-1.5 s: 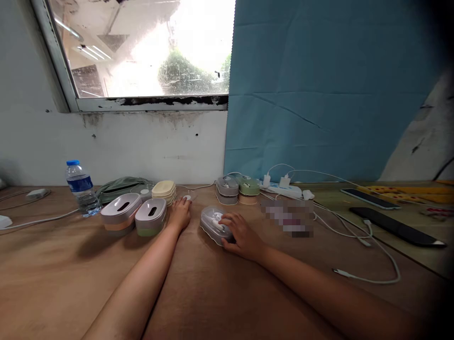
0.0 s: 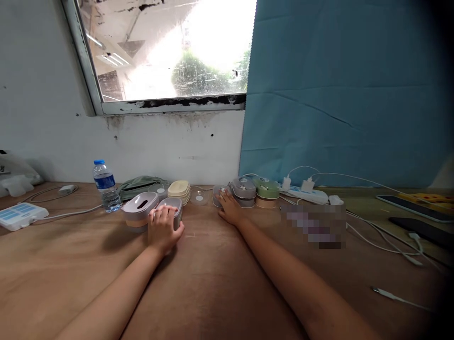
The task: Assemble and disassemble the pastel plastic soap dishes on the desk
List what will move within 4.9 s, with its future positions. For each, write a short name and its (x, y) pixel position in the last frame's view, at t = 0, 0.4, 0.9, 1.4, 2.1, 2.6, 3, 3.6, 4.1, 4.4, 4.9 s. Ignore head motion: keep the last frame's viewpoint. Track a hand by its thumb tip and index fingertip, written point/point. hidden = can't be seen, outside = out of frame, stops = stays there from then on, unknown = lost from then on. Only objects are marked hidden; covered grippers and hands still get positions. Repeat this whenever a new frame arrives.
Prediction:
grey slotted soap dish shell: (170, 208) (169, 207) (219, 233) (225, 241) (226, 241) (229, 240) (240, 216) (240, 232) (241, 260) (242, 263) (238, 261)
cream soap dish tray: (179, 187) (179, 187) (179, 187) (179, 187) (179, 187) (182, 185) (195, 184) (243, 269) (236, 280) stops
left hand: (180, 221)/(179, 212) (176, 217)/(176, 210) (211, 253)/(217, 250) (207, 253)/(216, 250) (175, 223)/(180, 214) (179, 196)/(183, 187) (192, 199)/(191, 191) (207, 255)/(217, 249) (196, 226)/(201, 220) (196, 210)/(203, 200) (202, 215)/(204, 207)
right hand: (222, 210)/(214, 194) (239, 259)/(227, 256) (254, 248)/(244, 230) (249, 258)/(236, 242) (248, 259)/(239, 248) (250, 261)/(242, 250) (258, 238)/(254, 226) (256, 251)/(255, 242) (256, 284)/(254, 273) (261, 302)/(246, 277) (258, 293)/(232, 268)

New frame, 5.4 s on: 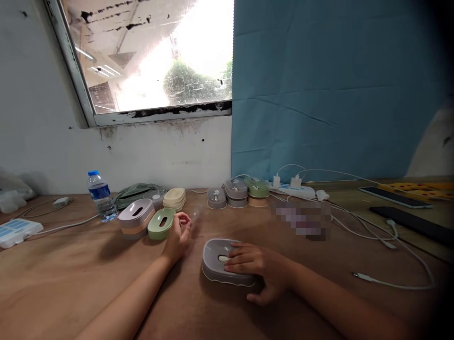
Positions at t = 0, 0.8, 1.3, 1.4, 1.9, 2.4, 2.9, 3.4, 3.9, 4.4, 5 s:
grey slotted soap dish shell: (227, 260) (227, 261) (226, 260) (226, 260) (226, 260) (226, 260) (226, 260) (227, 262) (226, 262) (217, 263) (209, 236)
cream soap dish tray: (224, 280) (226, 280) (229, 280) (229, 280) (229, 280) (229, 280) (229, 280) (226, 280) (225, 280) (214, 284) (205, 254)
clear lid with round sticker: (194, 220) (212, 224) (235, 232) (239, 233) (232, 238) (228, 245) (228, 248) (227, 250) (226, 249) (216, 250) (208, 227)
left hand: (190, 223)/(188, 219) (188, 220)/(184, 222) (228, 272)/(231, 267) (229, 274)/(235, 269) (201, 252)/(199, 229) (203, 254)/(202, 229) (208, 246)/(205, 230) (209, 246)/(211, 237) (209, 245)/(212, 239) (202, 235)/(207, 231) (194, 227)/(191, 224)
right hand: (252, 298)/(224, 271) (243, 255)/(237, 244) (247, 262)/(228, 238) (244, 266)/(229, 236) (243, 275)/(245, 231) (245, 278)/(243, 236) (245, 277)/(236, 235) (244, 278)/(231, 242) (245, 285)/(230, 244) (246, 289)/(223, 256) (213, 261)/(213, 238)

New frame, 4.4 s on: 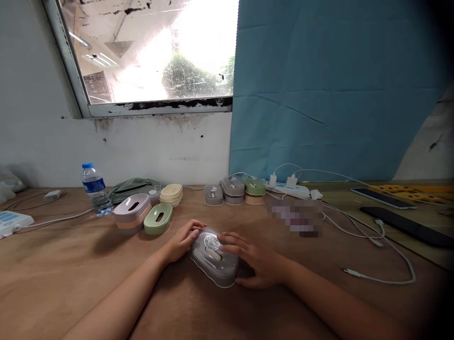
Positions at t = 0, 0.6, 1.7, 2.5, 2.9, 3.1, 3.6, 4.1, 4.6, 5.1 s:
grey slotted soap dish shell: (214, 259) (206, 232) (211, 189) stops
cream soap dish tray: (211, 279) (202, 249) hidden hidden hidden hidden hidden hidden hidden hidden
clear lid with round sticker: (213, 246) (206, 223) (211, 182) stops
green slotted soap dish shell: (158, 218) (158, 218) (158, 218) (156, 217) (158, 214) (161, 214) (163, 214) (164, 214) (207, 223) (212, 248)
cream soap dish tray: (171, 191) (171, 191) (171, 191) (171, 191) (171, 191) (170, 190) (171, 188) (212, 229) (208, 258) (216, 271)
left hand: (200, 231)/(205, 227) (191, 223)/(188, 220) (189, 224)/(186, 217) (177, 220)/(177, 215) (167, 219)/(166, 214) (170, 220)/(170, 214) (172, 222)/(170, 215) (173, 222)/(173, 215) (202, 238)/(201, 228) (208, 274)/(209, 256)
right hand: (242, 284)/(219, 251) (210, 257)/(209, 234) (204, 194)/(210, 181) (206, 193)/(211, 179) (190, 203)/(186, 195) (180, 200)/(176, 191) (172, 198)/(171, 194) (203, 246)/(203, 242) (226, 251)/(220, 231) (228, 271)/(220, 241)

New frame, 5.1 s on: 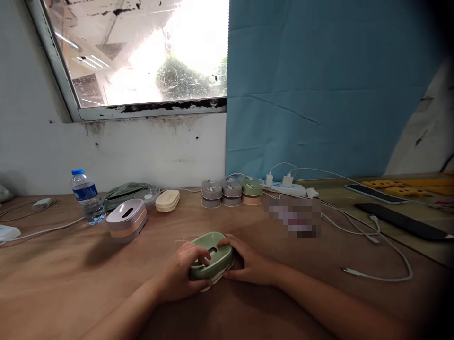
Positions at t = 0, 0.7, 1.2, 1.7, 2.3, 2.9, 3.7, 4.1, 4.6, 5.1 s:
clear lid with round sticker: (148, 196) (148, 196) (148, 196) (148, 196) (156, 194) (186, 205) (216, 231) (220, 225) (230, 245) (216, 242)
left hand: (207, 283)/(207, 264) (198, 274)/(204, 258) (199, 272)/(203, 258) (170, 215)/(176, 205) (154, 195)/(157, 191) (171, 200)/(164, 202) (197, 245)/(185, 246) (197, 241)/(187, 242) (217, 271)/(207, 257) (196, 263)/(193, 227)
right hand: (228, 278)/(219, 247) (231, 278)/(225, 259) (232, 279)/(224, 258) (235, 279)/(226, 257) (236, 280)/(227, 257) (233, 267)/(226, 239) (228, 260)/(232, 237) (227, 265)/(236, 231) (226, 271)/(238, 228) (228, 266)/(222, 228)

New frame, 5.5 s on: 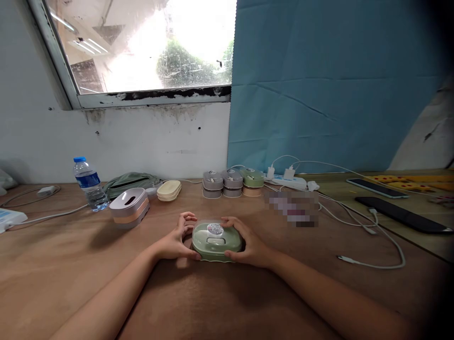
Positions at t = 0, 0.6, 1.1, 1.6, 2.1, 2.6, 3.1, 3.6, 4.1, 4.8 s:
green slotted soap dish shell: (216, 243) (217, 244) (218, 245) (218, 244) (217, 242) (192, 211) (189, 193) (191, 191) stops
clear lid with round sticker: (216, 231) (217, 231) (217, 232) (217, 233) (216, 230) (192, 202) (190, 185) stops
cream soap dish tray: (169, 188) (169, 188) (169, 188) (169, 188) (169, 188) (169, 188) (168, 188) (168, 186) (206, 204) (218, 225)
left hand: (198, 259)/(195, 217) (198, 259)/(195, 217) (198, 260)/(203, 225) (199, 260)/(203, 226) (195, 248)/(200, 222) (167, 200)/(172, 191) (168, 199)/(173, 193) (168, 198)/(172, 192) (193, 221)/(199, 220) (169, 189)/(163, 175)
right hand: (226, 256)/(222, 228) (235, 264)/(224, 231) (235, 266)/(223, 231) (234, 265)/(222, 232) (244, 258)/(223, 228) (199, 223)/(194, 211) (188, 208)/(187, 192) (191, 206)/(189, 187) (227, 233)/(214, 216) (238, 240)/(229, 233)

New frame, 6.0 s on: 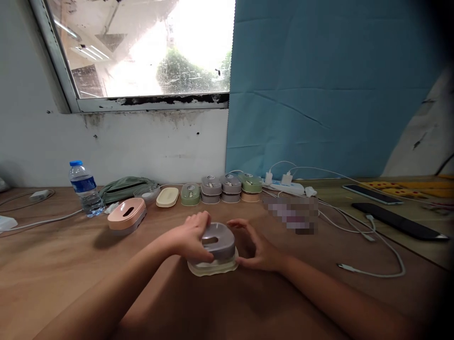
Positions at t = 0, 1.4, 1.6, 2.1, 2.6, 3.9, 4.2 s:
cream soap dish tray: (213, 266) (217, 272) (216, 271) (217, 275) (219, 273) (223, 273) (222, 273)
grey slotted soap dish shell: (214, 243) (215, 252) (214, 251) (215, 253) (218, 254) (222, 253) (221, 252)
clear lid with round sticker: (148, 196) (156, 190) (156, 178) (202, 214) (219, 230) (223, 241) (223, 242)
left hand: (209, 257)/(209, 230) (151, 190)/(154, 186) (151, 182)/(150, 177) (178, 214)/(171, 214) (218, 259)/(202, 248) (203, 275)/(197, 229) (203, 275)/(198, 230)
right hand: (237, 259)/(232, 224) (238, 278)/(227, 245) (237, 277)/(226, 245) (237, 261)/(225, 226) (235, 258)/(231, 211) (237, 267)/(227, 239) (241, 271)/(228, 240)

